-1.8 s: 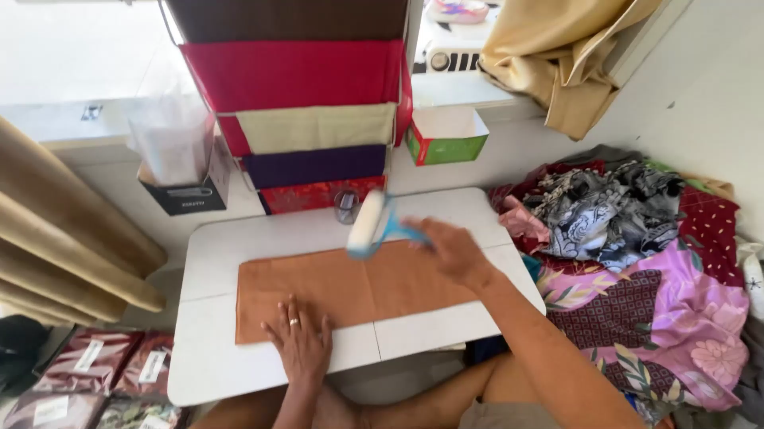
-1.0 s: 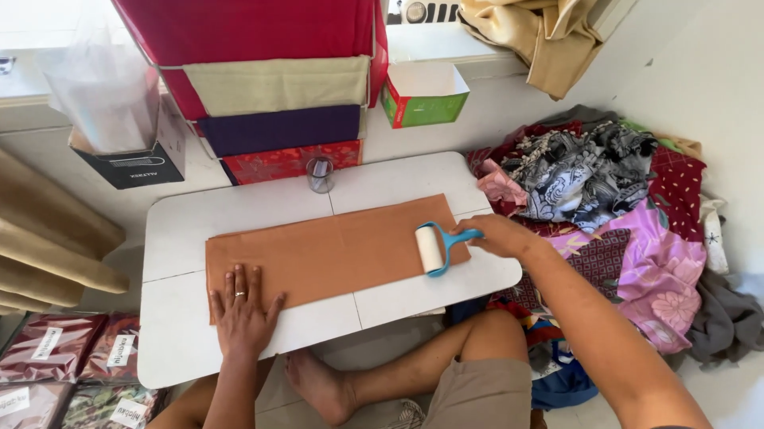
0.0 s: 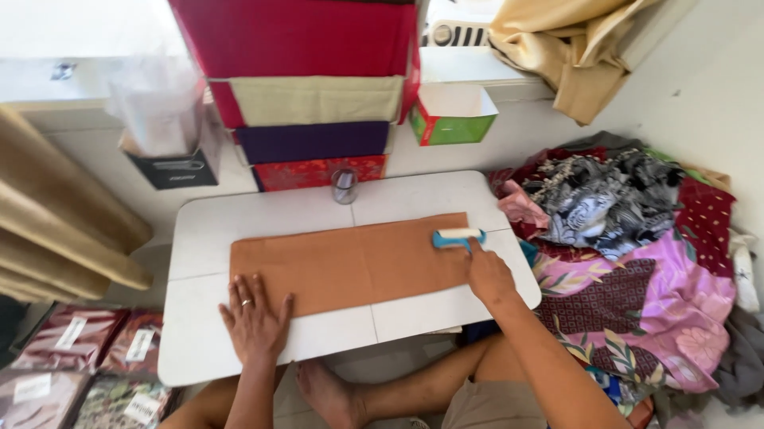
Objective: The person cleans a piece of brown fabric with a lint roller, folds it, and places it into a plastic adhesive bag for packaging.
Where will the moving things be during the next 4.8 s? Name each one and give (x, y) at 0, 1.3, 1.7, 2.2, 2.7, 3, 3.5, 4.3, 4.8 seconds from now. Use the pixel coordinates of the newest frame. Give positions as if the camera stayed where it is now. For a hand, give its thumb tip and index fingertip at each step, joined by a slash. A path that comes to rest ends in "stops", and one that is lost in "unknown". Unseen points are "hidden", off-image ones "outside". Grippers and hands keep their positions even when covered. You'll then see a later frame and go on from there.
blue lint roller: (461, 241) (386, 241) (268, 255) (257, 255) (393, 229) (458, 218) (406, 255) (473, 253) (330, 267)
left hand: (288, 297)/(252, 276) (275, 300)/(244, 284) (258, 304)/(235, 287) (250, 312)/(222, 286) (256, 309)/(240, 289) (257, 310)/(242, 291) (258, 308)/(243, 289) (248, 306)/(229, 285) (218, 312)/(203, 292)
right hand: (469, 256)/(471, 241) (415, 235)/(398, 230) (292, 247)/(275, 244) (285, 248)/(264, 245) (424, 220)/(406, 218) (488, 210)/(470, 207) (440, 257)/(419, 242) (508, 254)/(486, 242) (354, 263)/(347, 261)

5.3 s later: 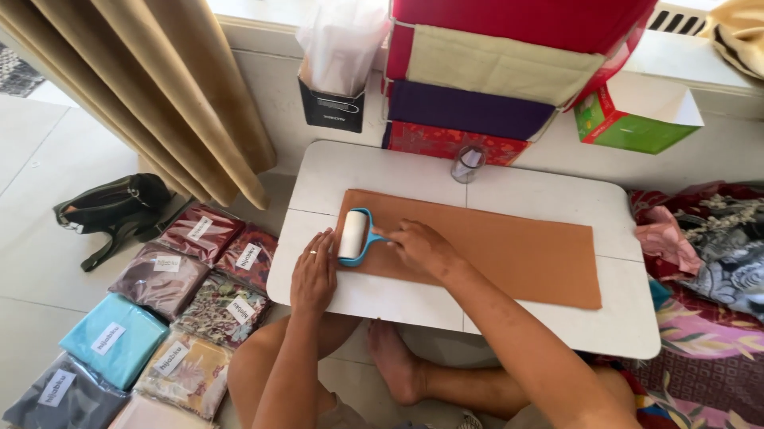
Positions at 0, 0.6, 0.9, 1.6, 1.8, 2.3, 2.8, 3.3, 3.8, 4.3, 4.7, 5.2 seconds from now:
brown fabric: (466, 248) (466, 248) (466, 248) (466, 248) (466, 248) (466, 248) (466, 248) (466, 248) (466, 248) (466, 248) (468, 251) (480, 231)
blue lint roller: (361, 236) (544, 275) (612, 287) (382, 254) (349, 247) (503, 270) (612, 292) (588, 230) (657, 180) (697, 108) stops
left hand: (330, 256)/(334, 235) (338, 259)/(348, 243) (337, 258)/(342, 241) (321, 257)/(326, 241) (315, 255)/(320, 237) (356, 265)/(355, 238) (355, 265)/(350, 237) (350, 268)/(345, 241) (340, 250)/(341, 227) (351, 212)/(369, 187) (355, 207)/(368, 195) (350, 197)/(361, 185)
right hand: (391, 247)/(381, 240) (581, 288)/(561, 270) (656, 300)/(627, 280) (409, 265)/(392, 252) (374, 255)/(358, 245) (533, 285)/(517, 268) (639, 317)/(630, 292) (592, 250)/(595, 233) (672, 217)/(679, 189) (632, 119)/(700, 72) (566, 237)/(550, 207) (618, 229)/(612, 217)

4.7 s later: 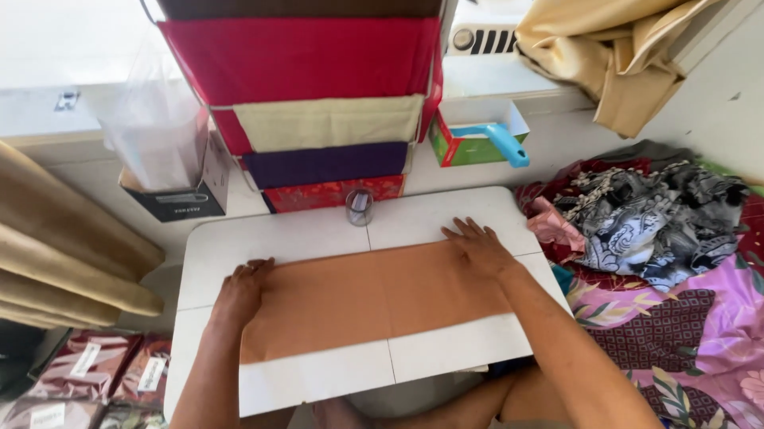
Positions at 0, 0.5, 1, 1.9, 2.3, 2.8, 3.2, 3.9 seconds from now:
brown fabric: (380, 298) (376, 282) (376, 316) (369, 319) stops
blue lint roller: (492, 136) (492, 136) (492, 136) (492, 136) (486, 139) (378, 265) (402, 278) (485, 270)
left hand: (256, 286)/(269, 268) (237, 285)/(245, 269) (238, 396)/(251, 380) (310, 337)/(277, 297) (316, 332)/(296, 298) (341, 334)/(308, 298) (341, 337)/(313, 301) (336, 335)/(305, 298)
right hand: (467, 256)/(445, 231) (501, 240)/(493, 230) (503, 343)/(495, 323) (438, 284)/(456, 239) (494, 148)/(513, 102) (413, 271)/(394, 254) (431, 276)/(410, 269) (512, 269)/(494, 260)

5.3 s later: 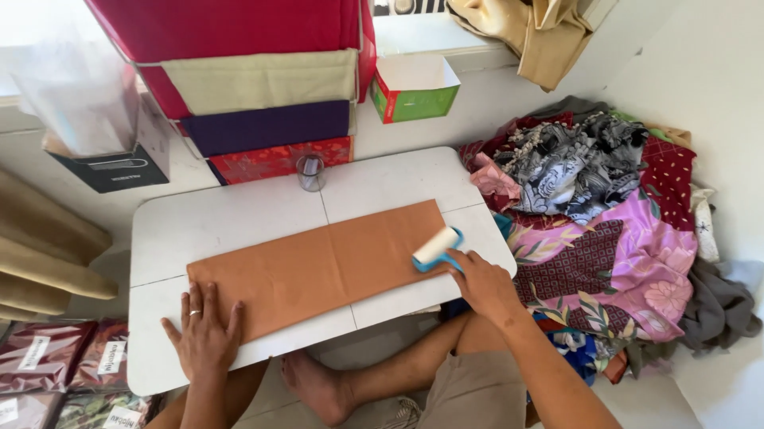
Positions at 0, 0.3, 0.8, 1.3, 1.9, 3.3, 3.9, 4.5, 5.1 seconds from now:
blue lint roller: (441, 251) (345, 252) (442, 240) (359, 277) (461, 255) (215, 309) (344, 240) (223, 271) (281, 262)
left hand: (241, 304)/(209, 286) (238, 305)/(207, 287) (242, 306)/(211, 287) (241, 304)/(210, 287) (242, 307)/(215, 287) (169, 322)/(158, 303) (175, 322)/(158, 306) (173, 322)/(158, 307) (198, 325)/(170, 307)
right hand: (454, 272)/(450, 251) (369, 261)/(353, 245) (470, 236)/(455, 230) (384, 277)/(369, 269) (482, 253)/(470, 247) (230, 308)/(222, 303) (354, 233)/(349, 230) (232, 262)/(221, 263) (302, 263)/(292, 257)

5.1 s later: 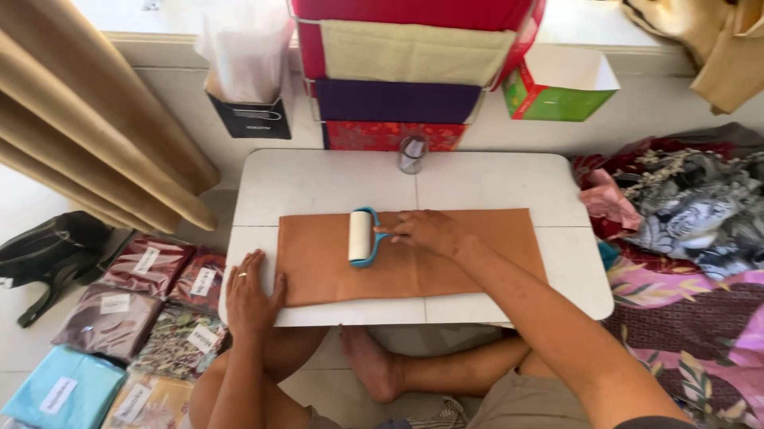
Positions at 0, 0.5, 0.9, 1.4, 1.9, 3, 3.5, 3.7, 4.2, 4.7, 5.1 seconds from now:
brown fabric: (409, 256) (409, 256) (409, 256) (409, 256) (409, 256) (409, 256) (409, 256) (409, 256) (409, 256) (409, 256) (421, 274)
blue lint roller: (368, 236) (513, 228) (482, 246) (521, 270) (470, 270) (474, 265) (556, 216) (615, 73) (581, 88) stops
left hand: (282, 277)/(262, 255) (280, 276)/(260, 257) (286, 261)/(270, 241) (337, 271)/(320, 242) (334, 272)/(317, 244) (327, 272)/(308, 244) (317, 269)/(295, 237) (312, 259)/(297, 232) (336, 270)/(317, 237) (337, 277)/(320, 242) (444, 261)/(424, 226)
right hand: (390, 243)/(380, 234) (548, 228)/(524, 221) (513, 255)/(496, 240) (555, 280)/(542, 268) (497, 277)/(485, 268) (503, 270)/(488, 262) (601, 240)/(584, 213) (636, 135)/(651, 75) (640, 150)/(670, 133) (530, 258)/(547, 248) (555, 258)/(552, 258)

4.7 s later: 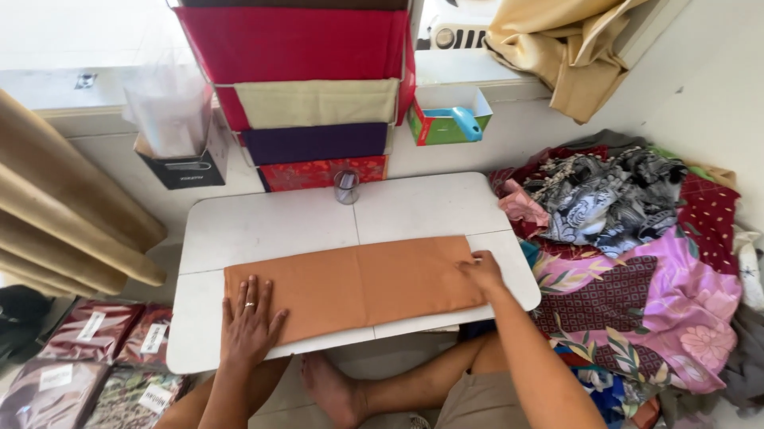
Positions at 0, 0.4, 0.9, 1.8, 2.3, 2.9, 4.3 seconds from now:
brown fabric: (356, 287) (363, 296) (400, 286) (343, 295) (358, 290) (360, 283) (360, 283)
blue lint roller: (458, 118) (458, 118) (458, 118) (458, 118) (458, 118) (458, 118) (406, 234)
left hand: (284, 311)/(265, 281) (376, 278)/(356, 250) (408, 265)/(391, 247) (297, 289)/(285, 271) (357, 310)/(342, 275) (351, 299)/(335, 267) (326, 314)/(308, 284)
right hand: (458, 266)/(473, 255) (480, 263)/(479, 264) (498, 232)/(498, 227) (369, 287)/(373, 271) (372, 313)/(381, 268) (382, 299)/(387, 252) (426, 249)/(423, 230)

